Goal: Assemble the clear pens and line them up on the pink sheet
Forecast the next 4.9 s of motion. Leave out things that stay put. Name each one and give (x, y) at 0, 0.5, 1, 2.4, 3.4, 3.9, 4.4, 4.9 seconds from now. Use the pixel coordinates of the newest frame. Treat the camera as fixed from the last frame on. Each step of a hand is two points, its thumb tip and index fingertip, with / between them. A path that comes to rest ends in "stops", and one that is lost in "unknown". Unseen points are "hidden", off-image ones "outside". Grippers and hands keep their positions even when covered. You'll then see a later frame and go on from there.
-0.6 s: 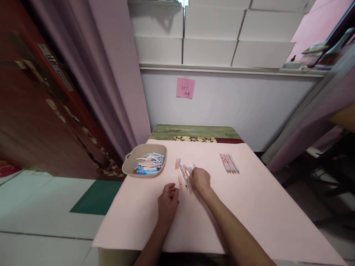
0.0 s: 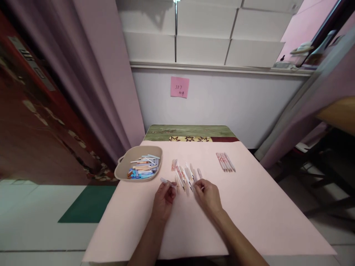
white pen refill: (189, 181) (188, 182) (188, 181) (176, 190) (174, 187) (174, 187) (173, 187) hidden
clear lilac pen barrel: hidden hidden hidden hidden (194, 193) (191, 195) (185, 193) (181, 191)
right hand: (196, 186)/(195, 189) (194, 188)/(193, 191) (196, 188)/(195, 191) (188, 196)/(186, 198) (200, 196)/(199, 196) (195, 199)/(193, 198) (187, 197)/(188, 194) (184, 194)/(186, 194)

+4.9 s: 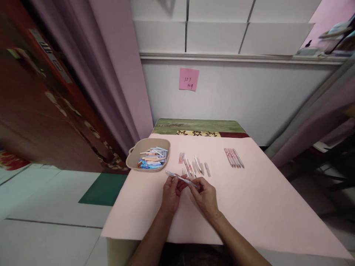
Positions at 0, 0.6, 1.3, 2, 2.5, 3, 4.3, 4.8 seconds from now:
clear lilac pen top: (170, 174) (172, 173) (173, 174) (172, 174) (173, 174) (174, 173) (238, 152) (239, 151)
clear lilac pen barrel: (189, 183) (189, 183) (186, 182) (188, 184) (186, 184) (187, 184) (242, 161) (244, 161)
left hand: (179, 177)/(179, 177) (180, 178)/(180, 179) (181, 178)/(181, 179) (180, 178)/(181, 178) (181, 179)/(181, 179) (182, 179)/(182, 178) (186, 177)/(186, 176) (187, 178)/(185, 177)
right hand: (192, 185)/(193, 186) (191, 185)/(192, 188) (193, 185)/(194, 190) (190, 187)/(193, 188) (192, 186)/(193, 193) (191, 187)/(192, 189) (246, 160)/(245, 161) (217, 162)/(215, 164)

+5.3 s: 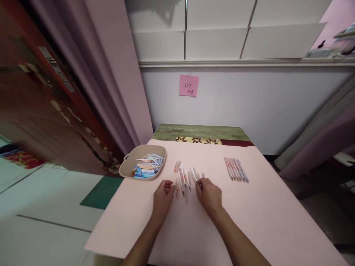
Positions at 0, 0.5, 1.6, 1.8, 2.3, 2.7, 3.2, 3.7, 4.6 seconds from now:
white pen refill: (194, 175) (199, 173) (201, 174) (218, 165) (223, 165) (223, 165) (223, 166) (220, 166) (219, 166)
left hand: (175, 186)/(172, 185) (173, 182)/(171, 180) (176, 172)/(177, 172) (172, 180)/(170, 180) (179, 190)/(176, 191) (179, 185)/(180, 187) (177, 172)/(180, 174) (187, 180)/(186, 184) (176, 177)/(177, 176)
right hand: (198, 184)/(200, 185) (205, 177)/(206, 181) (204, 178)/(204, 181) (217, 171)/(216, 170) (220, 171)/(222, 169) (221, 170)/(219, 171) (220, 169)/(219, 172) (217, 170)/(216, 173) (216, 171)/(216, 173)

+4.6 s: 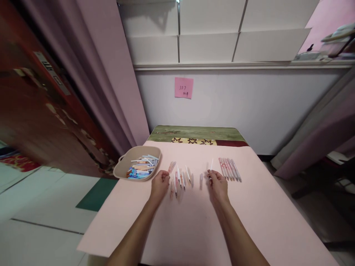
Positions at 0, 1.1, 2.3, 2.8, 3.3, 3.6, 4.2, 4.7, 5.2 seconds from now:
white pen refill: (211, 166) (211, 165) (208, 168) (208, 167) (207, 167) (206, 166) (204, 166) (205, 169) (209, 170)
left hand: (170, 177)/(171, 177) (173, 173)/(173, 173) (182, 191)/(181, 188) (174, 190)/(176, 191) (183, 178)/(184, 179) (186, 176)/(184, 176) (188, 178)/(184, 176) (185, 178)/(184, 180) (188, 178)/(187, 179)
right hand: (209, 171)/(209, 174) (209, 170)/(208, 171) (208, 172)/(208, 174) (208, 172)/(207, 174) (207, 172)/(207, 174) (207, 172)/(206, 174) (204, 172)/(204, 175) (202, 174)/(202, 171) (204, 171)/(204, 173)

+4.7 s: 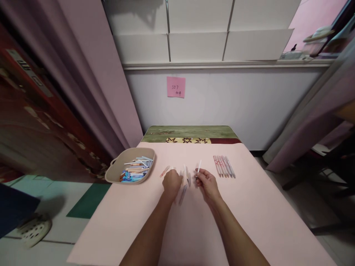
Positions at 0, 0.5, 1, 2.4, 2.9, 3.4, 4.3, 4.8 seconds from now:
white pen refill: (199, 168) (203, 169) (203, 167) (199, 164) (193, 181) (164, 199) (162, 204) hidden
clear bluish pen barrel: (183, 194) (183, 194) (190, 179) (198, 172) (196, 195) (174, 215) stops
clear bluish pen top: hidden hidden hidden hidden (170, 181) (150, 188) (151, 195) (152, 195)
left hand: (180, 178)/(180, 180) (183, 177)/(182, 179) (188, 184)/(187, 183) (182, 194)/(184, 193) (175, 189)/(175, 192) (158, 190)/(158, 190) (160, 198)/(159, 198) (163, 198)/(162, 197)
right hand: (197, 173)/(197, 170) (198, 170)/(199, 172) (198, 170)/(198, 174) (198, 173)/(199, 171) (197, 201)/(197, 199) (179, 223)/(181, 224) (178, 222)/(180, 217) (179, 217)/(180, 214)

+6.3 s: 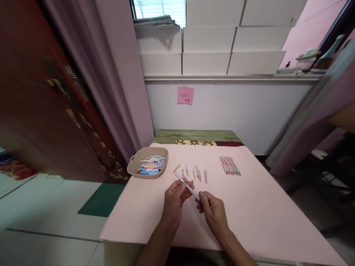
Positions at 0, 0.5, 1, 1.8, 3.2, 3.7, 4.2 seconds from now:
clear bluish pen barrel: (194, 193) (193, 191) (194, 194) (243, 173) (239, 168) stops
clear bluish pen top: (180, 177) (180, 177) (184, 179) (238, 160) (233, 159) stops
clear pink pen top: (177, 168) (177, 168) (177, 168) (177, 168) (175, 170) (175, 172) (174, 176)
left hand: (186, 182)/(187, 181) (187, 182)/(188, 181) (190, 186)/(192, 185) (172, 179)/(169, 176) (178, 172)/(178, 174) (177, 176)/(178, 177) (177, 178)/(178, 177)
right hand: (200, 195)/(198, 206) (197, 197)/(197, 199) (200, 196)/(197, 208) (243, 172)/(244, 175) (213, 165)/(211, 168) (193, 174)/(193, 176) (195, 174)/(196, 177)

